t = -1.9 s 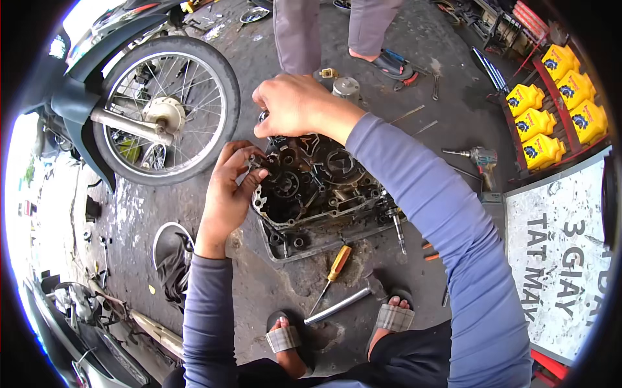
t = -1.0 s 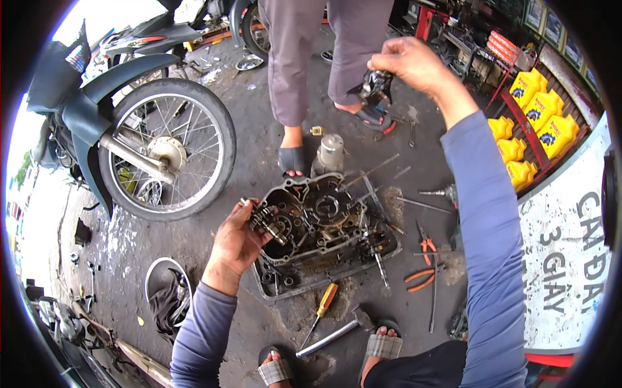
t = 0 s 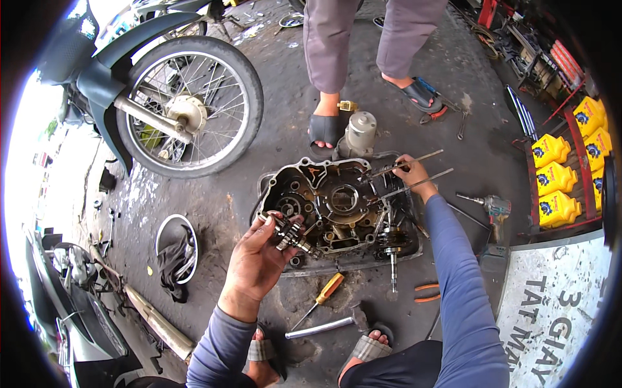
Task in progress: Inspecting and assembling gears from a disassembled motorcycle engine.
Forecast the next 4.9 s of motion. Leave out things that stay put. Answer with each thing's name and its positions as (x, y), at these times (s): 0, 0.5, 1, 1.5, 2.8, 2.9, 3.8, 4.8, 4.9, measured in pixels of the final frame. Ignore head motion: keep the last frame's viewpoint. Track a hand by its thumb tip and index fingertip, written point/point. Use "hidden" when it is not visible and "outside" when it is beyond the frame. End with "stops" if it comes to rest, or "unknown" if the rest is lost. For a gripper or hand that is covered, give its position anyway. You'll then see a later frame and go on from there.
transmission shaft with gear cluster: (287, 233) (233, 268) (224, 281) (220, 273) (218, 278) (219, 278) (212, 274) (209, 275) (208, 278)
round steel gear with holes: (289, 206) (289, 206) (291, 208) (293, 199) (242, 294) (243, 295) (264, 294) hidden hidden
left hand: (267, 219)/(276, 213) (218, 247)/(225, 248) (217, 261)/(222, 259) (210, 251)/(226, 254) (209, 261)/(220, 257) (210, 262)/(220, 257) (200, 258)/(211, 252) (199, 245)/(213, 245) (199, 248)/(213, 248)
right hand: (393, 169)/(397, 162) (426, 248)/(435, 246) (301, 224)/(302, 198) (299, 217)/(297, 183) (237, 300)/(235, 269) (238, 298)/(235, 269) (258, 276)/(262, 255) (224, 299)/(210, 260) (223, 301)/(207, 265)

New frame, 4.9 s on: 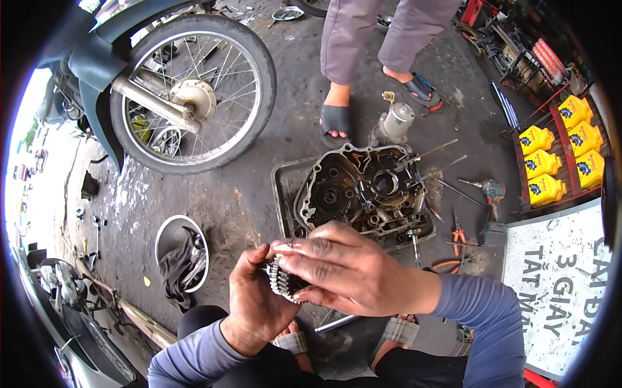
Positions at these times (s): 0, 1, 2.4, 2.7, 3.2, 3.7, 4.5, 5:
transmission shaft with gear cluster: (283, 276) (268, 274) (304, 307) (302, 309) (294, 286) (304, 289) (308, 298) (294, 275)
left hand: (256, 244)/(279, 240) (243, 246)/(269, 244) (285, 282)/(316, 284) (284, 281)/(317, 285) (272, 263)/(305, 264) (284, 260)/(318, 266) (287, 275)/(329, 285) (270, 255)/(301, 258)
right hand: (309, 298)/(293, 259) (332, 214)/(326, 199) (338, 231)/(337, 221) (341, 202)/(340, 198) (345, 265)/(341, 256) (342, 313)/(320, 293) (339, 202)/(338, 194) (335, 216)/(337, 214)

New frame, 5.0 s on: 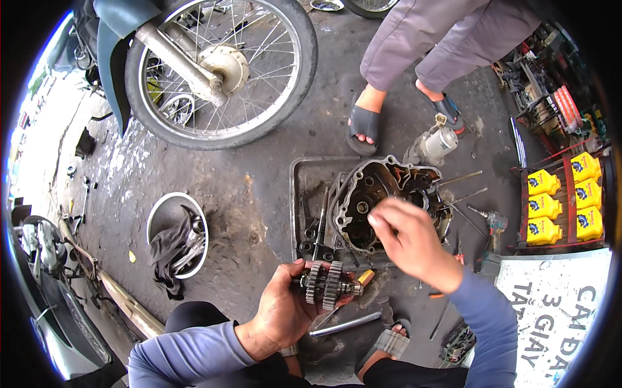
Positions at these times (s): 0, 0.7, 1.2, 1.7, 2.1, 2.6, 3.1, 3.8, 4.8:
transmission shaft with gear cluster: (326, 285) (406, 310) (418, 329) (413, 327) (454, 212) (454, 229) (455, 245) (420, 304) (425, 309)
small steel gear: (328, 256) (328, 256) (328, 256) (328, 256) (328, 256) (329, 258) (330, 261) (344, 269) (389, 295)
left hand: (302, 260)/(334, 268) (388, 325)/(401, 301) (388, 344)/(407, 324) (386, 345)/(406, 321) (325, 362)/(332, 340) (316, 352)/(312, 338) (332, 265)/(329, 260) (331, 268)/(338, 266) (392, 300)/(389, 296)
right hand: (377, 229)/(378, 226) (417, 319)/(413, 308) (431, 337)/(430, 323) (436, 323)/(429, 321) (458, 208)/(459, 209) (411, 166)/(412, 166) (470, 239)/(467, 245) (435, 297)/(432, 304) (439, 305)/(436, 312)

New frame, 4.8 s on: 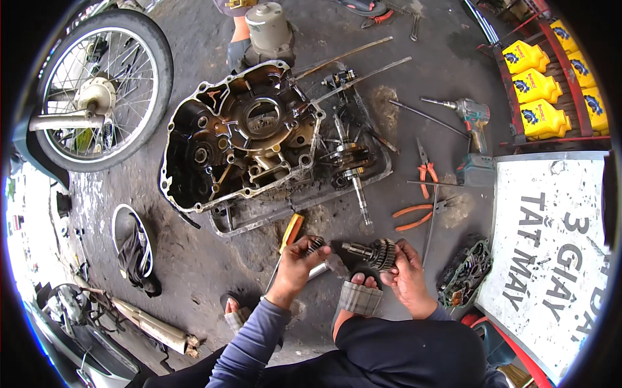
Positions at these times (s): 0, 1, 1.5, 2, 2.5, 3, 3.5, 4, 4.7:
transmission shaft with gear cluster: (377, 254) (386, 239) (390, 241) (394, 253) (349, 292) (344, 295) (346, 292) (374, 267) (365, 260)
small steel gear: (314, 245) (302, 227) (291, 231) (319, 250) (325, 247) (329, 252) (317, 258) (301, 255) (315, 257)
left hand: (326, 249)/(323, 244) (312, 237)/(313, 230) (294, 247)/(296, 245) (300, 242)/(323, 235) (314, 254)/(318, 247) (327, 262)/(320, 242) (323, 270)/(326, 246) (314, 258)/(310, 245) (327, 256)/(328, 250)
right hand: (397, 246)/(394, 255) (404, 230)/(401, 237) (410, 231)/(407, 240) (414, 243)/(415, 246) (356, 288)/(338, 252) (356, 282)/(339, 251) (360, 275)/(342, 256) (394, 251)/(382, 241) (387, 248)/(378, 239)

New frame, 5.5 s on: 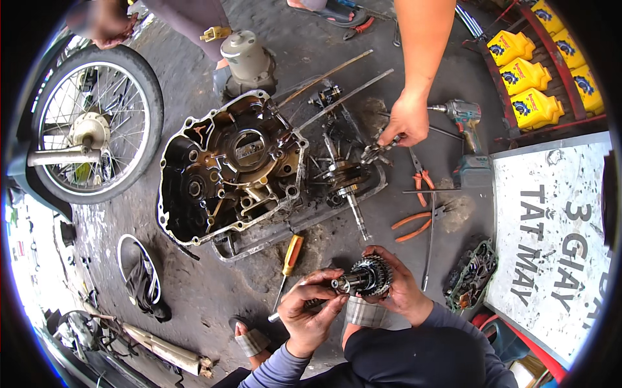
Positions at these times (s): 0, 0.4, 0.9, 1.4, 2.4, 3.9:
transmission shaft with gear cluster: (367, 277) (371, 280) (371, 284) (368, 284) (366, 286) (352, 272)
small steel gear: (318, 295) (318, 304) (321, 311) (317, 312) (315, 305) (317, 263)
left hand: (349, 297)/(335, 290) (354, 303)/(340, 285) (349, 311)/(347, 288) (347, 309)/(333, 291) (347, 305)/(340, 280) (286, 283)/(309, 237)
right hand: (388, 263)/(365, 254) (385, 264)/(363, 251) (382, 266)/(361, 256) (379, 263)/(360, 257) (381, 265)/(361, 254) (375, 266)/(369, 249)

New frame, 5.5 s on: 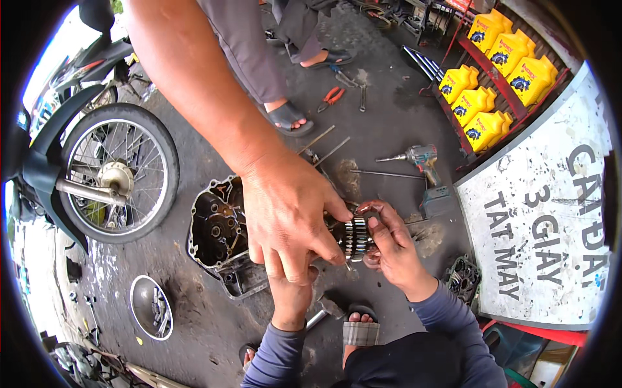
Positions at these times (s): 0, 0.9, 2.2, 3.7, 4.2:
transmission shaft with gear cluster: (354, 239) (344, 214) (352, 226) (351, 239) (352, 244)
left hand: (312, 251)/(300, 235) (282, 219)/(267, 200) (312, 157)/(303, 169) (298, 131)/(294, 144) (303, 121)/(298, 137)
right hand: (372, 219)/(361, 214) (364, 207)/(363, 179) (380, 232)/(382, 212) (385, 233)/(384, 234) (380, 230)/(376, 240)

